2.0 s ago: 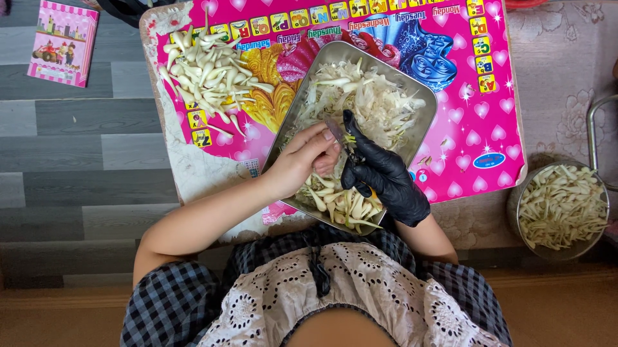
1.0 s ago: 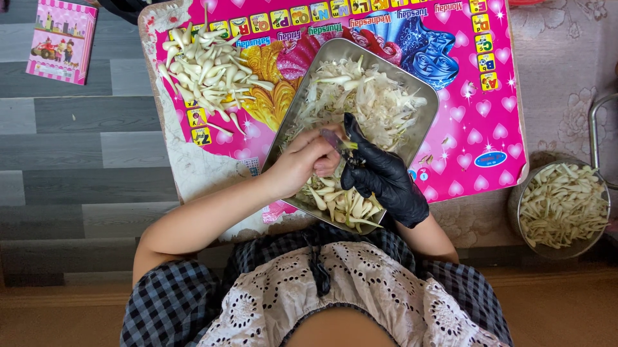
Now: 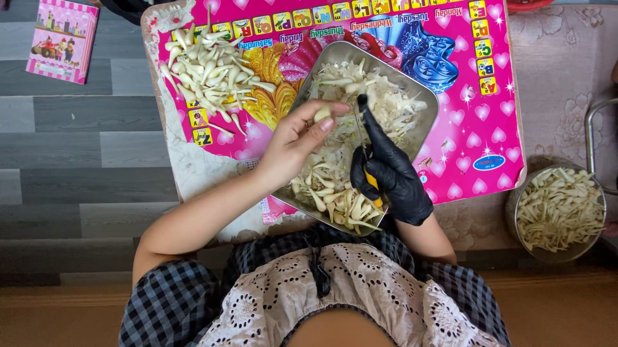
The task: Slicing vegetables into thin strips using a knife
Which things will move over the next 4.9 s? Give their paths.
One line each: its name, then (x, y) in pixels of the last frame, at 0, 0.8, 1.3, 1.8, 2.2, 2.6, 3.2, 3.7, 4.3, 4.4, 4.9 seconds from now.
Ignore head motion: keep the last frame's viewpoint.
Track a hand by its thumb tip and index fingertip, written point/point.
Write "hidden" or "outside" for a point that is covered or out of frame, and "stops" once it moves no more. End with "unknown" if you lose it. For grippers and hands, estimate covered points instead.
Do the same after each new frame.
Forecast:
yellow-handled knife: (365, 152) (352, 163) (354, 164) (353, 164) (353, 162) (354, 164) (350, 167) (353, 173) (346, 162) (345, 160) (350, 163)
white scallion bulb: (323, 114) (334, 134) (334, 135) (337, 136) (332, 132) (332, 132) (335, 140) (344, 152) stops
left hand: (329, 121)/(345, 111) (336, 131)/(334, 126) (334, 133)/(334, 128) (332, 135)/(338, 130) (327, 129)/(329, 126) (324, 129)/(327, 130) (328, 136)/(332, 137) (338, 152)/(341, 150) (348, 167)/(344, 145) (348, 169)/(343, 149) (346, 166)/(336, 156)
right hand: (366, 166)/(359, 111) (353, 176)/(341, 124) (373, 160)/(366, 126) (377, 162)/(372, 128) (377, 164)/(373, 130) (376, 164)/(373, 129) (347, 180)/(347, 125) (347, 191)/(349, 132) (340, 179)/(348, 132) (340, 178)/(348, 132) (349, 179)/(349, 140)

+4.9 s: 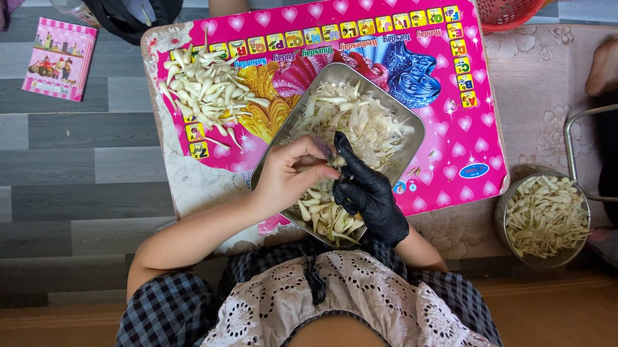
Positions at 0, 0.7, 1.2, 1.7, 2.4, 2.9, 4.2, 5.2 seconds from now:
yellow-handled knife: (341, 171) (346, 174) (345, 175) (346, 174) (351, 169) (341, 172) (352, 169) (357, 166)
white scallion bulb: (337, 161) (337, 157) (333, 154) (332, 156) (333, 155) (329, 157) (336, 149) (345, 150)
small white scallion bulb: hidden hidden hidden hidden hidden (313, 160) (311, 139) (306, 157)
left hand: (337, 173)/(327, 165) (336, 161)/(335, 154) (330, 161)/(330, 154) (329, 162)/(331, 152) (320, 162)/(331, 150) (320, 150)/(324, 149) (326, 150)/(329, 147) (329, 156)/(327, 156)
right hand: (340, 186)/(339, 149) (347, 185)/(341, 145) (347, 184)/(339, 145) (350, 183)/(337, 145) (357, 179)/(345, 146) (346, 179)/(333, 145) (356, 180)/(337, 147) (359, 175)/(354, 137)

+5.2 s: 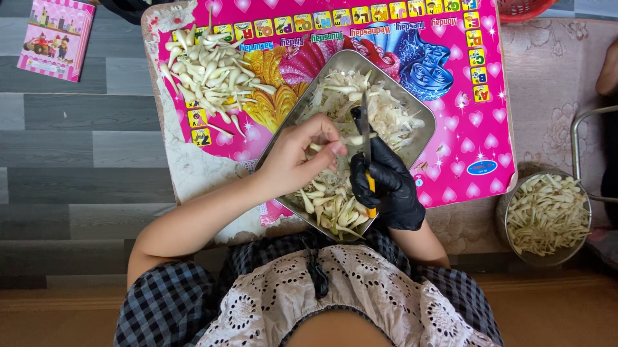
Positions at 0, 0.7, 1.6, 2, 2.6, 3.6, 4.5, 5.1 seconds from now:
yellow-handled knife: (368, 158) (371, 159) (355, 158) (364, 155) (363, 156) (368, 159) (361, 151) (358, 156)
white scallion bulb: (355, 141) (361, 142) (341, 131) (341, 133) (343, 136) (353, 135) hidden hidden
small white scallion bulb: (316, 147) (314, 140) hidden hidden hidden hidden hidden (283, 100)
left hand: (339, 147)/(337, 147) (332, 139)/(342, 134) (335, 139)/(337, 126) (334, 141)/(335, 127) (336, 142)/(336, 131) (333, 145)/(348, 134) (245, 63)/(236, 59) (292, 112)/(316, 75)
right hand: (369, 168)/(366, 128) (370, 173)/(361, 130) (355, 171)/(359, 120) (362, 165)/(360, 120) (361, 167)/(357, 122) (366, 171)/(359, 125) (355, 156)/(360, 106) (354, 166)/(353, 117)

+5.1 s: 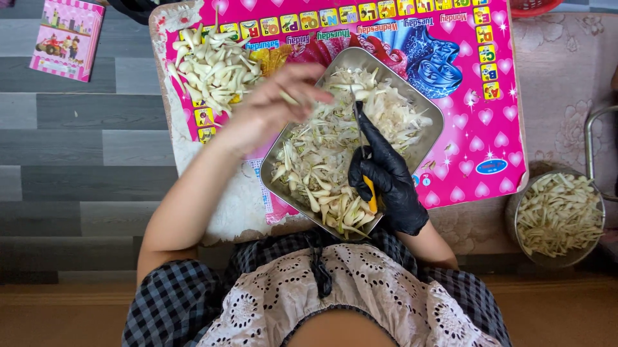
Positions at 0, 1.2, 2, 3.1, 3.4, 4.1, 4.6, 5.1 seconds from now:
yellow-handled knife: (364, 154) (357, 159) (363, 150) (372, 147) (371, 146) (399, 145) (417, 140) (390, 146)
small white scallion bulb: (289, 97) (338, 139) (336, 118) (234, 46) hidden hidden hidden hidden
left hand: (298, 110)/(322, 72) (342, 152)/(348, 131) (331, 127)/(344, 100) (229, 49)/(221, 11) (241, 54)/(245, 22) (345, 174)/(352, 171) (358, 168)/(359, 166) (338, 131)/(344, 118)
right hand: (360, 164)/(359, 114) (357, 168)/(350, 134) (362, 160)/(362, 117) (366, 151)/(378, 98) (367, 154)/(376, 103) (386, 152)/(384, 120) (411, 145)/(406, 117) (384, 154)/(378, 118)

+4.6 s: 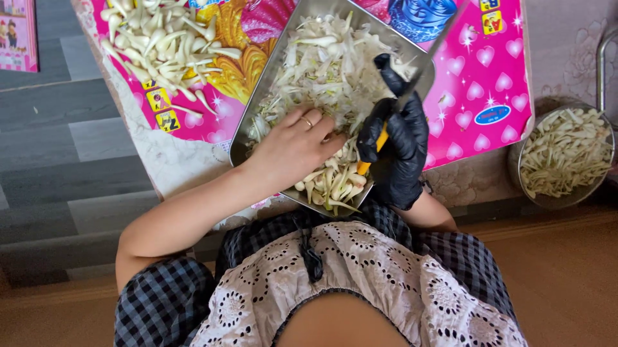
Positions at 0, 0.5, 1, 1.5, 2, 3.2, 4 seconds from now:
yellow-handled knife: (399, 104) (367, 115) (323, 134) (371, 113) (380, 108) (396, 100) (392, 101)
slender white scallion bulb: hidden (296, 90) (313, 105) (319, 40) (319, 40) hidden hidden
left hand: (337, 141)/(338, 138) (304, 103)/(309, 86) (303, 106)/(313, 98) (287, 81)/(292, 44) (312, 53)/(318, 44) (321, 98)/(328, 89) (313, 144)/(333, 129)
right hand: (391, 111)/(384, 76) (360, 126)/(349, 81) (321, 154)/(324, 96) (359, 122)/(371, 57) (370, 118)/(374, 56) (390, 105)/(392, 53) (384, 106)/(386, 54)

